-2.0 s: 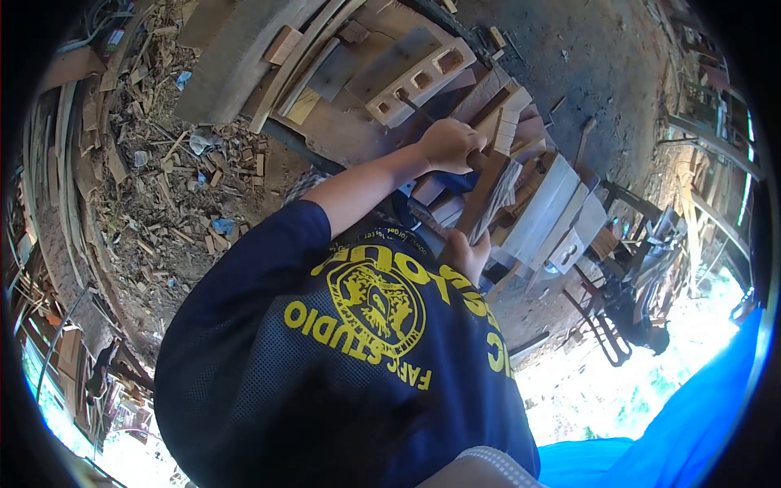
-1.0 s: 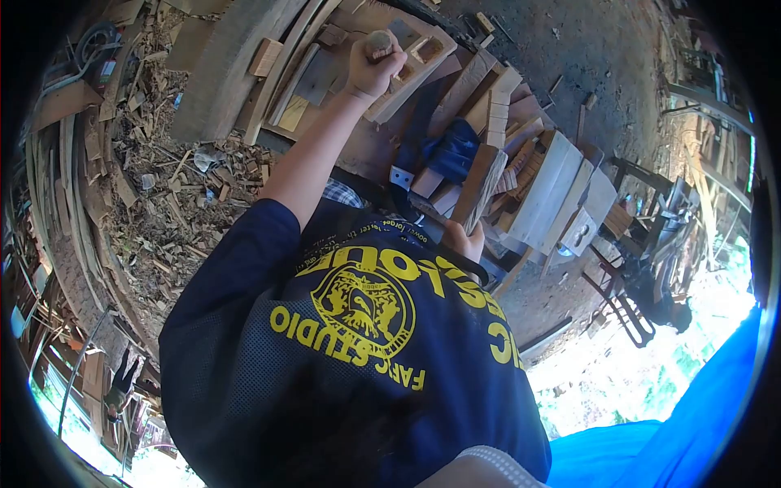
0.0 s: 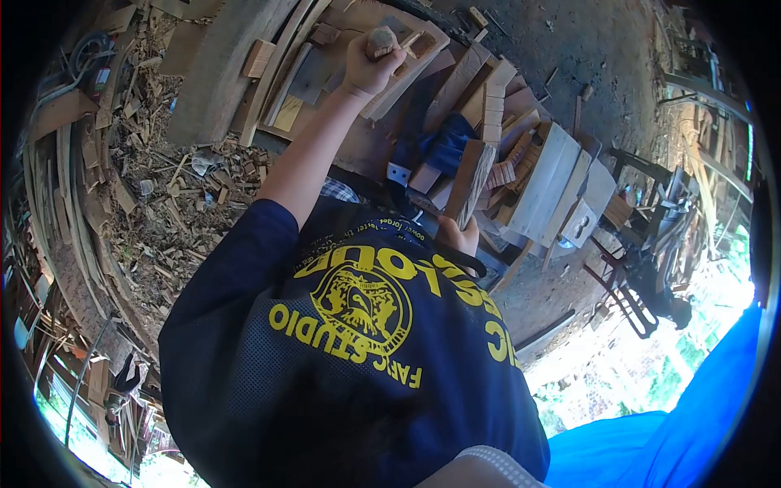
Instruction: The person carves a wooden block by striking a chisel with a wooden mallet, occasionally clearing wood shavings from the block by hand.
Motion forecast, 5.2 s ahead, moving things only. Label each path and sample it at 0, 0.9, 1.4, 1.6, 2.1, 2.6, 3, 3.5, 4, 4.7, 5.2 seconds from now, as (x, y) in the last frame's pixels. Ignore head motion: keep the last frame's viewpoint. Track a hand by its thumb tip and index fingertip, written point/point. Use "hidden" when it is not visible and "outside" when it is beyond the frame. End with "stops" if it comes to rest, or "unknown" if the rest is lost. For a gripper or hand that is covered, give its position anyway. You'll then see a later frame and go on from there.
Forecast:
wooden-handled chisel: (381, 44) (447, 126) (448, 125) (448, 124) (443, 109) (433, 95) (447, 109) (388, 95) (402, 106) (451, 127) (449, 122)
rectangular wooden mallet: (470, 184) (543, 193) (524, 178) (524, 175) (596, 266) (597, 227) (484, 135) (471, 153) (474, 168) (495, 171) (487, 171)
left hand: (399, 50)/(393, 56) (459, 122)/(446, 114) (463, 127)/(450, 113) (460, 126)/(448, 114) (460, 113)/(443, 102) (448, 104)/(430, 93) (460, 114)/(440, 106) (458, 135)/(449, 120) (448, 153)/(457, 138) (462, 127)/(449, 117) (462, 123)/(445, 111)
right hand: (444, 216)/(451, 211) (481, 215)/(493, 195) (466, 216)/(475, 203) (468, 212)/(477, 200) (526, 232)/(546, 208) (500, 225)/(518, 203) (454, 196)/(466, 177) (444, 202)/(460, 183) (450, 209)/(461, 198) (460, 217)/(477, 190) (454, 216)/(472, 194)

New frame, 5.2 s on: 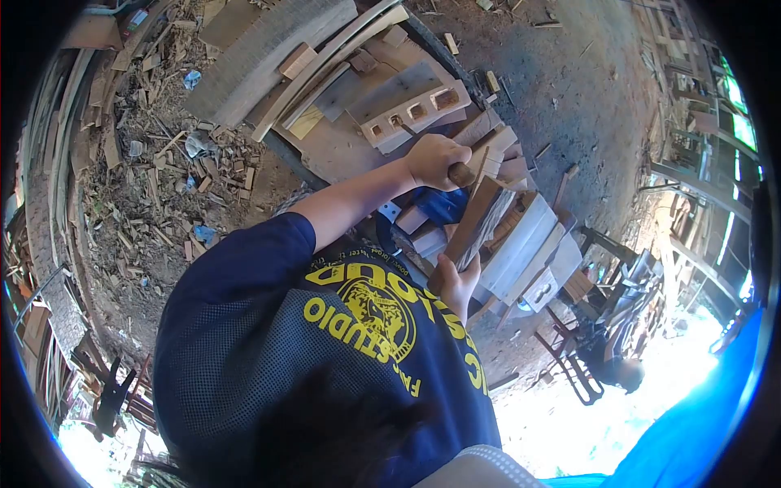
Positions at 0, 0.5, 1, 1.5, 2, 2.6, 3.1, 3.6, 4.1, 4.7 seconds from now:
wooden-handled chisel: (458, 173) (455, 160) (458, 163) (459, 173) (418, 146) (409, 137) (438, 172) (443, 169) (446, 146) (405, 161)
rectangular wooden mallet: (478, 223) (563, 303) (538, 263) (486, 201) (450, 194) (458, 202) (500, 225) (494, 222) (562, 297) (483, 248)
left hand: (469, 177)/(458, 164) (470, 165)/(457, 153) (468, 167)/(456, 155) (464, 177)/(461, 165) (457, 198)/(454, 184) (442, 193)/(441, 178) (451, 178)/(440, 162) (454, 175)/(445, 159) (455, 159)/(440, 143) (417, 209)/(426, 203)
right hand: (442, 257)/(460, 241) (484, 256)/(513, 240) (468, 235)/(485, 218) (447, 240)/(465, 227) (422, 226)/(437, 215) (428, 235)/(441, 224) (467, 242)/(484, 229) (462, 241)/(475, 229) (471, 260)/(485, 254) (445, 267)/(461, 256)

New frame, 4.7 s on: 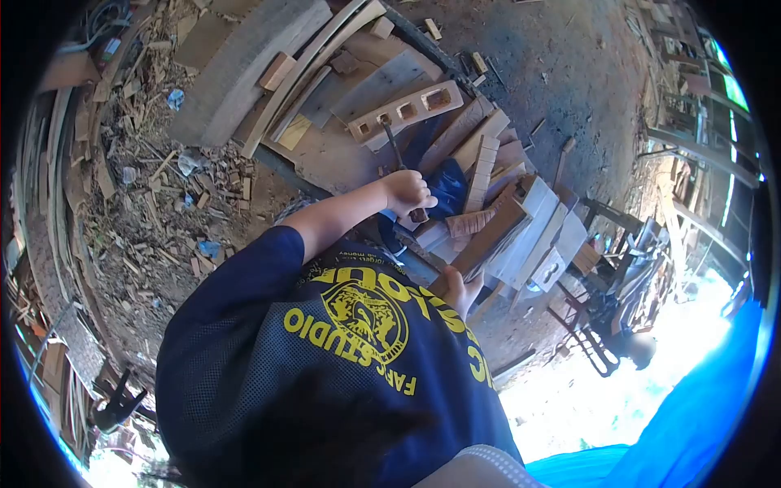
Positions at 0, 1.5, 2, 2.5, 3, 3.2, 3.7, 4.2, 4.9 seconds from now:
wooden-handled chisel: (399, 161) (316, 144) (364, 114) (306, 155) (325, 129) (333, 119) (353, 96) (364, 104) (363, 116)
rectangular wooden mallet: (486, 244) (478, 258) (476, 252) (474, 248) (471, 250) (474, 251) (465, 246) (457, 245) (446, 238)
wooden block with four square holes: (405, 112) (393, 87) (402, 106) (385, 91) (383, 104) (384, 104) (392, 104) stops
left hand: (416, 209)/(425, 202) (354, 81)/(369, 122) (366, 143)/(357, 115) (354, 110)/(352, 128) (356, 158)/(340, 125) (359, 159)/(344, 126) (380, 103)/(363, 96) (389, 106)/(378, 111) (386, 117)/(376, 120)
right hand: (450, 267)/(465, 254) (444, 276)/(451, 269) (446, 274)/(452, 266) (444, 274)/(453, 265) (441, 277)/(450, 270) (444, 278)/(453, 270) (433, 271)/(442, 267) (427, 268)/(435, 267) (416, 263)/(427, 262)

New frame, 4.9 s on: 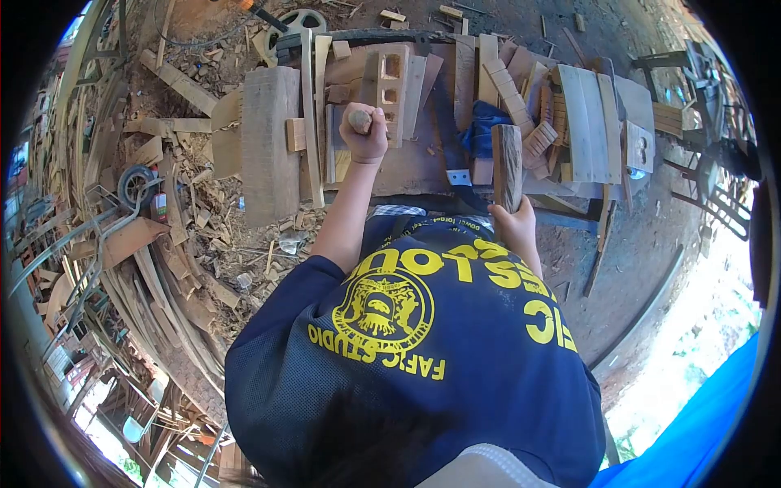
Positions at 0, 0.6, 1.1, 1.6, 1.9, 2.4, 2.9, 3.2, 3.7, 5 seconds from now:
wooden-handled chisel: (360, 121) (432, 137) (420, 142) (436, 141) (437, 144) (437, 144) (432, 146) (430, 147) (431, 144) (328, 111)
rectangular wooden mallet: (508, 170) (538, 180) (484, 134) (527, 171) (516, 165) (545, 171) (436, 157) (540, 193) (548, 198) (461, 107)
left hand: (376, 109)/(371, 116) (444, 134)/(432, 132) (436, 140)/(424, 134) (448, 138)/(433, 131) (447, 141)/(433, 135) (446, 143)/(433, 136) (444, 146)/(427, 141) (441, 148)/(430, 141) (444, 148)/(431, 138) (337, 107)/(330, 109)
right hand: (494, 207)/(507, 202) (495, 216)/(513, 183) (471, 200)/(486, 158) (476, 207)/(496, 180) (472, 210)/(488, 168) (478, 185)/(496, 143) (452, 207)/(462, 174) (465, 202)/(474, 167) (479, 205)/(487, 187) (457, 139)/(472, 123)

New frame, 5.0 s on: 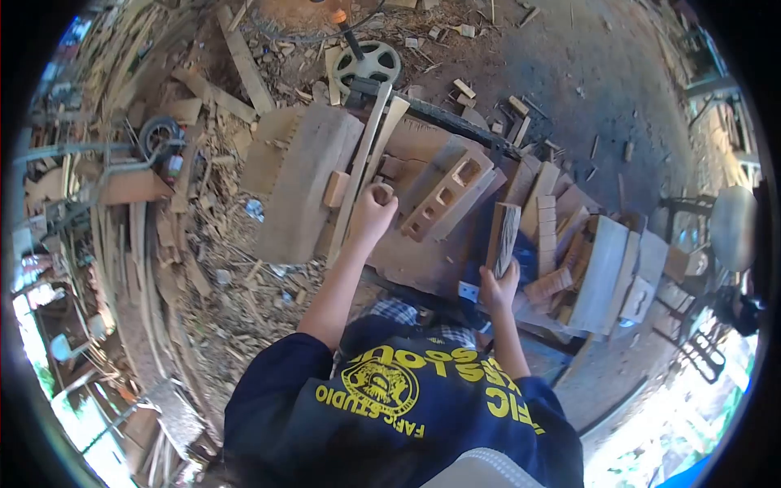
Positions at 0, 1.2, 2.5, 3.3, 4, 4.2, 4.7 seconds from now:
wooden-handled chisel: (382, 195) (383, 195) (384, 195) (387, 192) (506, 360) (552, 435) (546, 473)
rectangular wooden mallet: (503, 240) (490, 221) stops
left hand: (393, 197)/(384, 193) (394, 190)/(386, 194) (396, 190)/(387, 194) (398, 187)/(386, 191) outside outside outside
right hand: (487, 269)/(506, 257) (476, 253)/(502, 236) (473, 254)/(502, 235) (475, 252)/(504, 236) (470, 257)/(503, 236) stops

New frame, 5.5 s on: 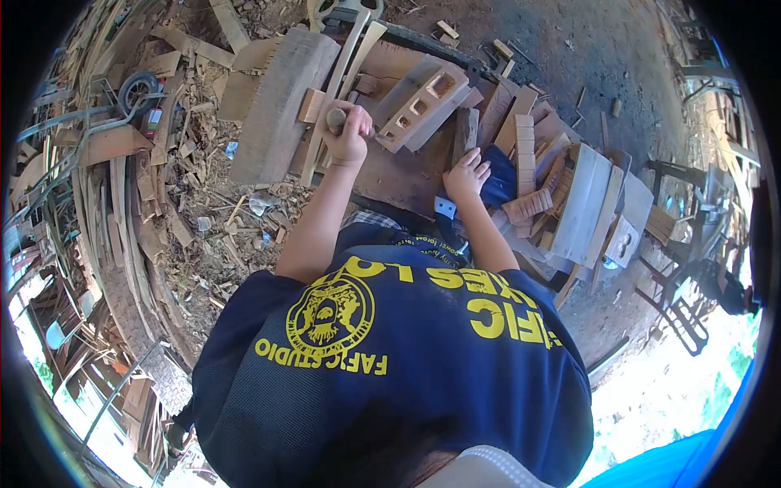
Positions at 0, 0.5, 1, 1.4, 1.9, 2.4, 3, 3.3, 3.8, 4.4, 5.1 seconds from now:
wooden-handled chisel: (337, 120) (384, 95) (394, 96) (419, 145) (410, 146) (408, 131) (422, 150) (467, 187) (461, 168) (449, 152) (441, 122)
wooden block with four square holes: (421, 107) (421, 107) (421, 107) (421, 107) (421, 107) (426, 103) (406, 95) stops
left hand: (358, 106)/(356, 114) (403, 90)/(397, 97) (414, 95)/(407, 101) (449, 196)/(448, 190) (437, 198)/(438, 190) (416, 143)/(401, 127) (426, 155)/(419, 149) (472, 188)/(478, 177) (467, 173)/(472, 159) (465, 153)/(457, 144) (457, 122)/(445, 121)

